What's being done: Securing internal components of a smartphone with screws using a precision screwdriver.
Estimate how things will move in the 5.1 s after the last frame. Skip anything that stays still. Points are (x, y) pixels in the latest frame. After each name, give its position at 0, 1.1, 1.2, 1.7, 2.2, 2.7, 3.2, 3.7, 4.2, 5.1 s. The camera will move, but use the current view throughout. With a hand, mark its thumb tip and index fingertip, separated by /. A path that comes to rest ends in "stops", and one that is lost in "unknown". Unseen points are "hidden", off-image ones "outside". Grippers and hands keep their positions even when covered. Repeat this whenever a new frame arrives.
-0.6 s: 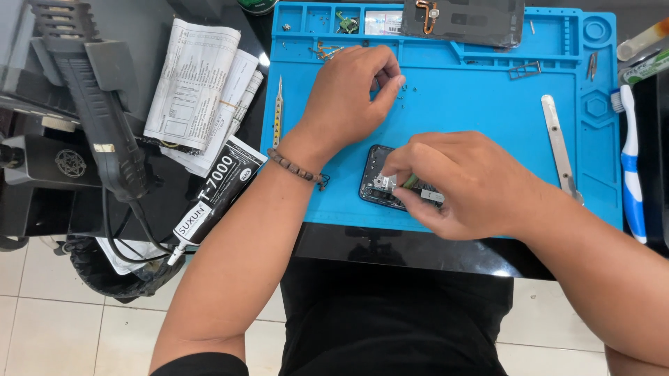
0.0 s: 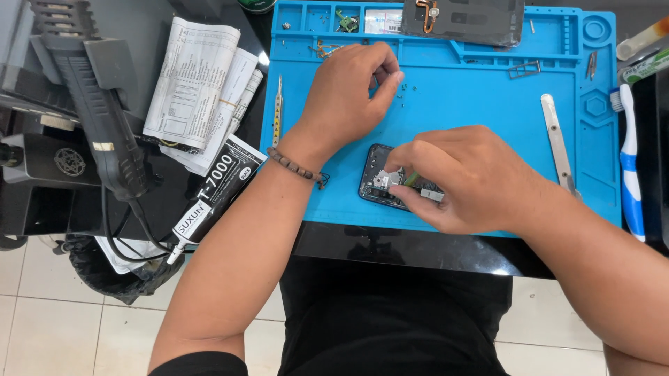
green precision screwdriver: (411, 180) (412, 183) (410, 186) (410, 185) (410, 183) (410, 182) (425, 166) (443, 147) (423, 153) (432, 152)
left hand: (400, 74)/(392, 82) (376, 78)/(376, 72) (383, 85)/(383, 78) (401, 93)/(400, 88) (402, 94)/(395, 98) (394, 84)/(386, 89) (378, 106)/(377, 99) (353, 182)/(346, 158) (349, 181)/(338, 166) (378, 187)/(366, 162)
right hand: (395, 188)/(395, 170) (392, 191)/(395, 171) (400, 192)/(394, 176) (396, 194)/(384, 190) (391, 193)/(386, 180) (390, 190)/(393, 174) (399, 199)/(394, 181) (412, 168)/(434, 137) (406, 168)/(429, 145) (410, 157)/(427, 142)

